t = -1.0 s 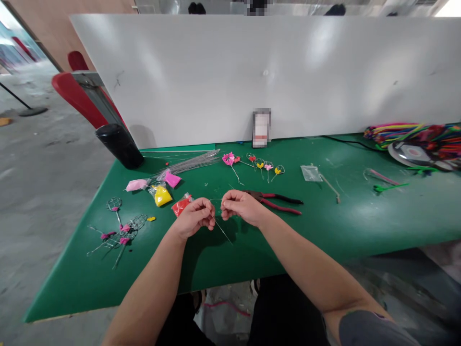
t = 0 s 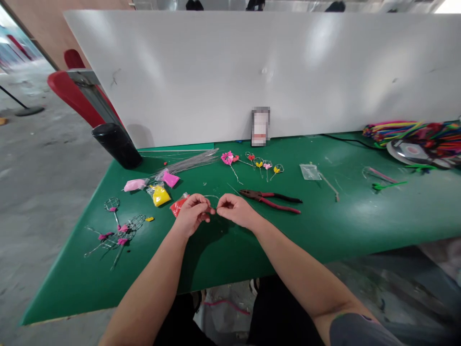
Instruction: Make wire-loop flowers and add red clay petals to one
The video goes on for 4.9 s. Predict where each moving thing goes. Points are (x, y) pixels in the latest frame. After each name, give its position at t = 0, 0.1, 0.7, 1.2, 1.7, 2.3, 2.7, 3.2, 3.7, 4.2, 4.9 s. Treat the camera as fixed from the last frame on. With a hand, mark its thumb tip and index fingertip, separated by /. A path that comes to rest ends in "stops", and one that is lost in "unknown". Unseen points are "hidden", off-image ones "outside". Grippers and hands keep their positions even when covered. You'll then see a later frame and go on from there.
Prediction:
thin silver wire: (213, 199) (212, 198) (215, 203) (212, 200) (215, 197) (216, 198) (214, 199) (215, 199) (217, 198) (217, 200) (217, 208)
left hand: (210, 206)/(204, 203) (209, 205)/(203, 203) (212, 205)/(207, 202) (209, 205)/(204, 203) (216, 212)/(213, 209) (218, 212)/(216, 215) (220, 210)/(216, 215) (220, 210)/(216, 216) (220, 211)/(217, 215) (219, 208)/(216, 209) (213, 209)/(214, 209)

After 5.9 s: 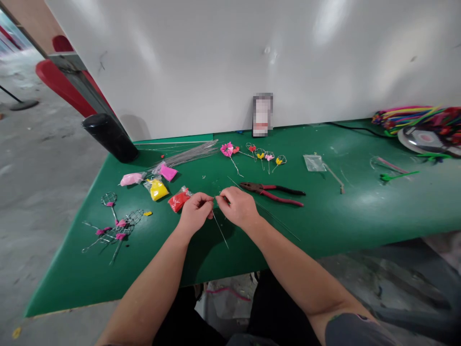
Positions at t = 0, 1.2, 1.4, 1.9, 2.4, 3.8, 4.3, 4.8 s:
thin silver wire: (215, 207) (216, 209) (217, 209) (217, 197) (219, 204) (217, 197) (217, 195) (215, 192)

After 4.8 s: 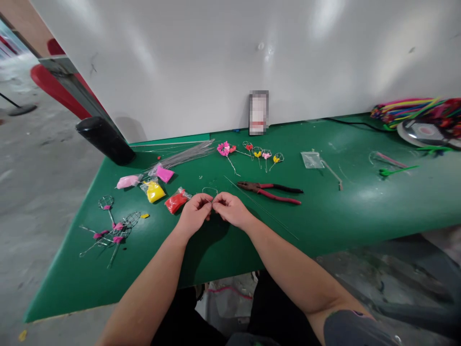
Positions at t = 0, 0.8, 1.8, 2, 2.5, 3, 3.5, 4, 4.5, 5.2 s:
left hand: (212, 205)/(212, 202) (211, 204)/(212, 201) (207, 200)/(206, 197) (206, 201)/(207, 197) (205, 201)/(208, 198) (203, 198)/(204, 200) (204, 199)/(207, 200) (207, 204)/(208, 208) (214, 208)/(214, 205) (215, 209)/(212, 205)
right hand: (212, 206)/(214, 206) (215, 203)/(215, 207) (214, 208)/(214, 213) (213, 210)/(213, 216) (213, 211)/(212, 216) (213, 213)/(213, 218) (214, 206)/(214, 211) (212, 207)/(212, 212) (214, 203)/(214, 207) (215, 204)/(215, 208)

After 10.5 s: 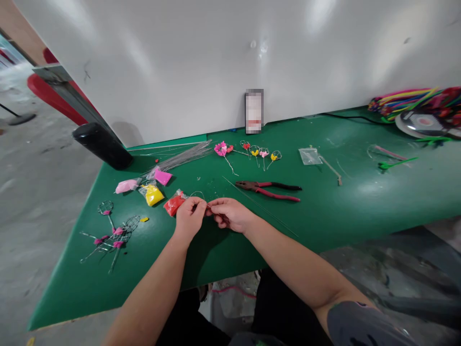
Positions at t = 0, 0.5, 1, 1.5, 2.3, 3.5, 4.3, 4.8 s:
thin silver wire: (198, 196) (196, 196) (199, 195) (202, 197) (202, 199) (202, 200) (207, 198) (207, 200)
left hand: (204, 203)/(205, 207) (203, 203)/(203, 207) (206, 204)/(206, 207) (208, 208)/(207, 212) (210, 209)/(208, 213) (208, 211)/(207, 214) (215, 211)/(211, 213) (211, 217)/(212, 216)
right hand: (210, 211)/(207, 209) (212, 208)/(206, 205) (211, 203)/(209, 207) (207, 209)/(215, 211) (210, 213)/(215, 213) (210, 216)/(215, 214) (213, 206)/(214, 207) (214, 208)/(213, 209)

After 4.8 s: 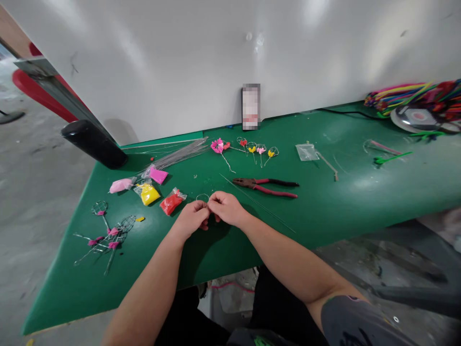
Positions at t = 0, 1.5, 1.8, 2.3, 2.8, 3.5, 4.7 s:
thin silver wire: (203, 198) (206, 194) (204, 193) (200, 201) (201, 206) (201, 207) (200, 192)
left hand: (207, 215)/(209, 215) (207, 201)/(206, 203) (203, 201)/(203, 202) (206, 206)/(204, 200) (207, 208)/(204, 209) (206, 210)/(203, 210) (197, 199)/(193, 196)
right hand: (210, 206)/(209, 207) (209, 198)/(212, 200) (207, 206)/(205, 211) (205, 208)/(208, 208) (209, 213)/(209, 209) (209, 213)/(211, 207) (263, 192)/(260, 181)

